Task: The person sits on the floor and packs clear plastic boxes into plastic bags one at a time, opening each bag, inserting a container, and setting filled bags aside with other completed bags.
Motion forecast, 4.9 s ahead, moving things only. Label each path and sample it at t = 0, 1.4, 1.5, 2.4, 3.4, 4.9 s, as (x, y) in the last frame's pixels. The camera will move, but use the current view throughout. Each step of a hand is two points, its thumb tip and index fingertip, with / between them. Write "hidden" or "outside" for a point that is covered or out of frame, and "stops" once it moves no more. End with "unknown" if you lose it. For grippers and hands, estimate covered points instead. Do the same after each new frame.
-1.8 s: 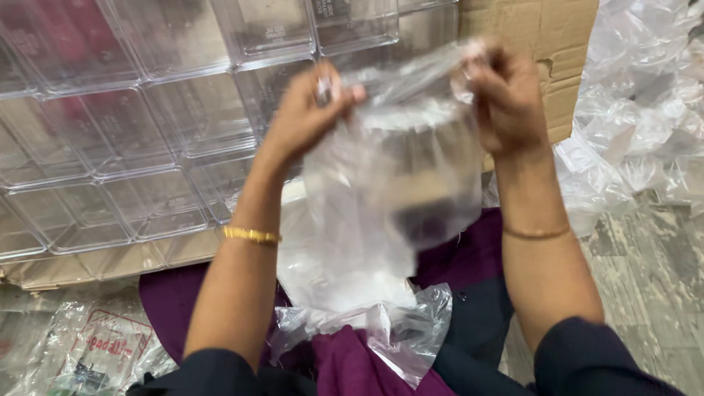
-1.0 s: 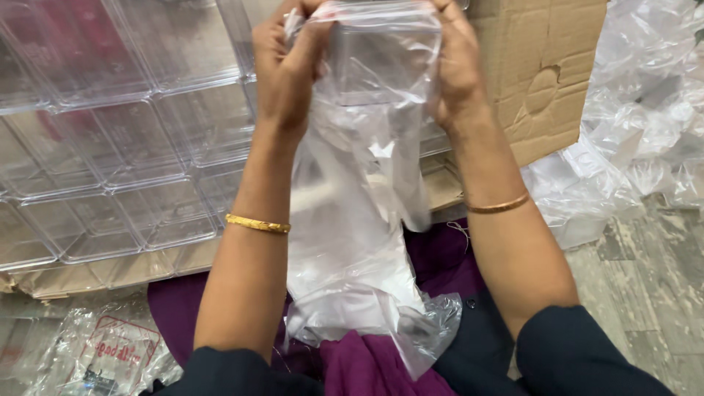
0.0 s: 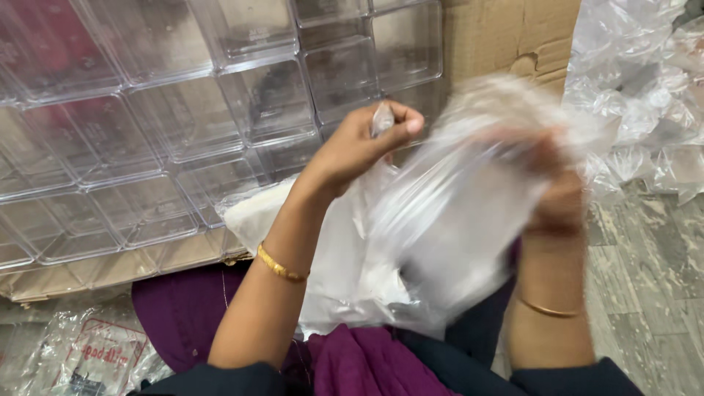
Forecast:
clear plastic bag: hidden (344, 196) (340, 193) (290, 161) (256, 84) (602, 35)
clear plastic box: hidden hidden hidden hidden outside (608, 44)
left hand: (414, 127)/(417, 129) (331, 133)/(342, 129) (325, 134)/(340, 138) (218, 86)/(223, 62) outside (257, 118)/(246, 73)
right hand: (579, 109)/(504, 92) (374, 139)/(366, 134) (367, 133)/(360, 128) (326, 73)/(303, 59) outside (629, 44)/(623, 45)

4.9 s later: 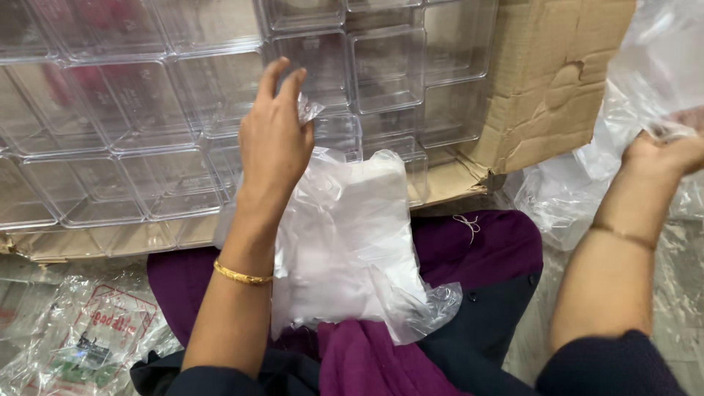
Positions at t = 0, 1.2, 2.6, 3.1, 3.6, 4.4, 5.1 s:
clear plastic lid: hidden (257, 59) (382, 120) (384, 121) (389, 119) (396, 115) hidden
clear plastic bag: (303, 209) (267, 227) (329, 253) (332, 252) (342, 214) (371, 244) (445, 162)
left hand: (304, 123)/(299, 75) (207, 98)/(249, 97) (358, 120)/(361, 127) (372, 132)/(354, 157) (326, 89)/(365, 101) (348, 98)/(360, 130) (365, 69)/(380, 78)
right hand: (691, 85)/(680, 84) (471, 76)/(470, 56) (385, 192)/(424, 61) (380, 195)/(428, 63) (396, 113)/(445, 60) (485, 145)/(468, 147) (443, 108)/(436, 86)

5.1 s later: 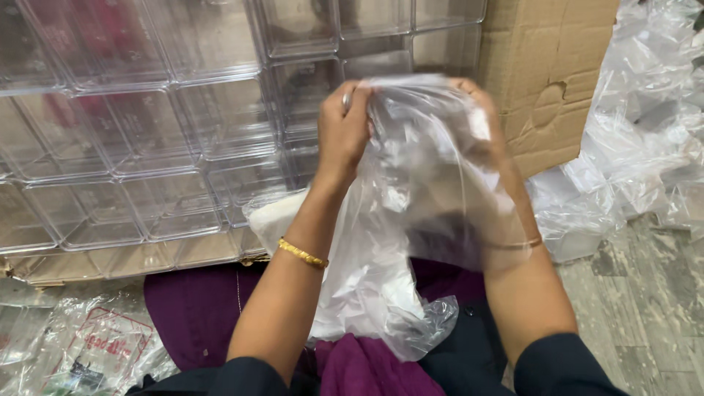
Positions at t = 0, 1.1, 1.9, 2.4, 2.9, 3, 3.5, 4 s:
clear plastic bag: (445, 171) (646, 119) hidden hidden hidden hidden hidden hidden
clear plastic box: (424, 121) (643, 147) hidden hidden hidden hidden hidden hidden
clear plastic bag: hidden (420, 214) (418, 210) (403, 225) (386, 171) (394, 183) (524, 222) (567, 297)
clear plastic box: hidden hidden (379, 95) (379, 95) (382, 93) (394, 101) (532, 167) (610, 340)
left hand: (366, 87)/(379, 95) (455, 155)/(457, 147) (433, 140)/(440, 154) (370, 132)/(365, 140) (335, 81)/(332, 49) (348, 69)/(338, 38) (495, 110)/(494, 92) (499, 156)/(466, 175)
right hand: (441, 120)/(433, 100) outside/(679, 158) (461, 169)/(456, 161) (510, 169)/(493, 175) (428, 71)/(416, 53) (444, 81)/(436, 70) (557, 193)/(508, 158) (583, 208)/(535, 172)

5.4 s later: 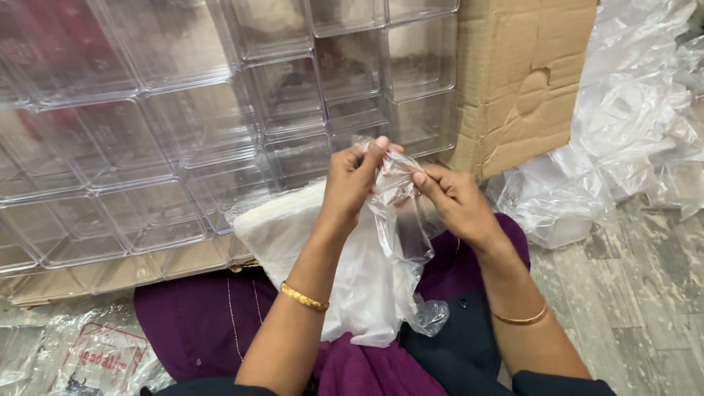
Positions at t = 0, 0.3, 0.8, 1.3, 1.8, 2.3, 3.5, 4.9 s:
clear plastic bag: (391, 215) (374, 230) (380, 227) (376, 201) (366, 211) (384, 185) (629, 70) hidden
clear plastic box: (357, 126) (357, 126) (357, 126) (357, 126) (359, 128) (394, 120) (640, 75) hidden
left hand: (386, 145)/(399, 155) (368, 142)/(378, 138) (370, 142)/(384, 165) (328, 132)/(326, 123) (327, 145)/(333, 129) (347, 103)/(354, 94) (389, 144)/(380, 143) (362, 172)/(375, 149)
right hand: (416, 178)/(402, 174) (437, 149)/(427, 134) (424, 153)/(410, 158) (399, 117)/(392, 103) (404, 142)/(388, 114) (449, 107)/(443, 88) outside/(676, 89) (415, 154)/(401, 132)

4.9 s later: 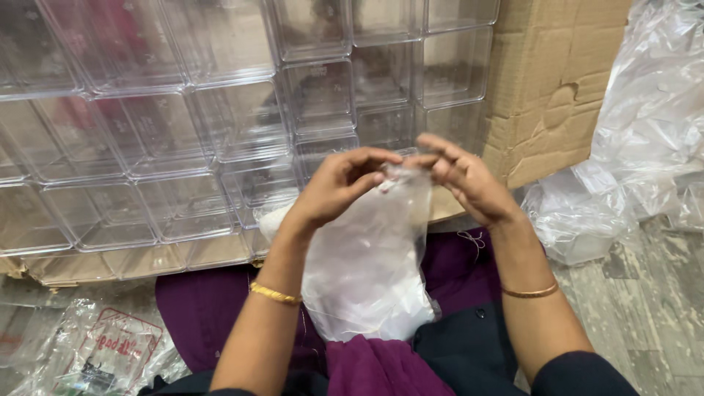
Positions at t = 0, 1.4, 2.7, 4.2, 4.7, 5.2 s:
clear plastic bag: (368, 242) (369, 248) (276, 48) (406, 125) hidden hidden
clear plastic box: hidden hidden outside (430, 104) hidden hidden
left hand: (386, 179)/(401, 157) (359, 154)/(365, 150) outside (291, 51)/(264, 10) (287, 66)/(256, 16) (284, 63)/(255, 12)
right hand: (439, 165)/(426, 143) (377, 167)/(373, 162) outside (451, 62)/(444, 57) (603, 14)/(603, 12) outside

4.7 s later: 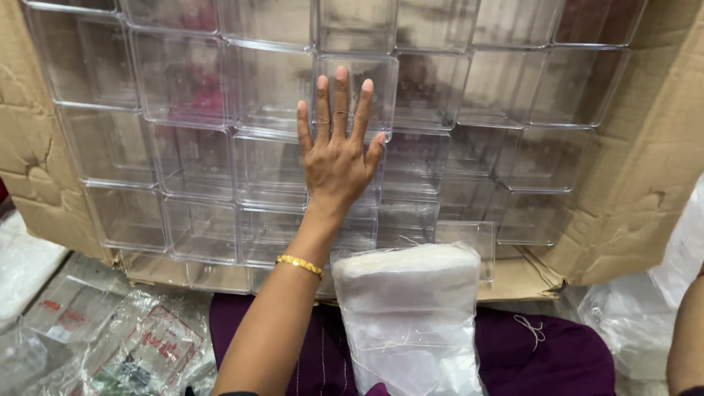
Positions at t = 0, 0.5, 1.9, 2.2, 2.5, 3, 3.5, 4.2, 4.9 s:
clear plastic bag: hidden hidden (409, 320) (410, 320) (407, 319) (379, 185) (368, 169) (265, 268) (351, 228)
left hand: (384, 131)/(368, 86) (382, 128)/(368, 83) (386, 126)/(370, 81) (386, 127)/(370, 81) (385, 125)/(369, 79) (336, 129)/(343, 100) (310, 98)/(324, 85) (170, 190)/(198, 154) (331, 130)/(305, 135)
right hand: (695, 132)/(695, 130) (692, 121)/(695, 111) (409, 287)/(407, 271) (410, 288)/(410, 273) (415, 277)/(413, 269) (400, 88)/(406, 77) (386, 117)/(394, 121) (374, 188)/(376, 180) (400, 155)/(393, 149)

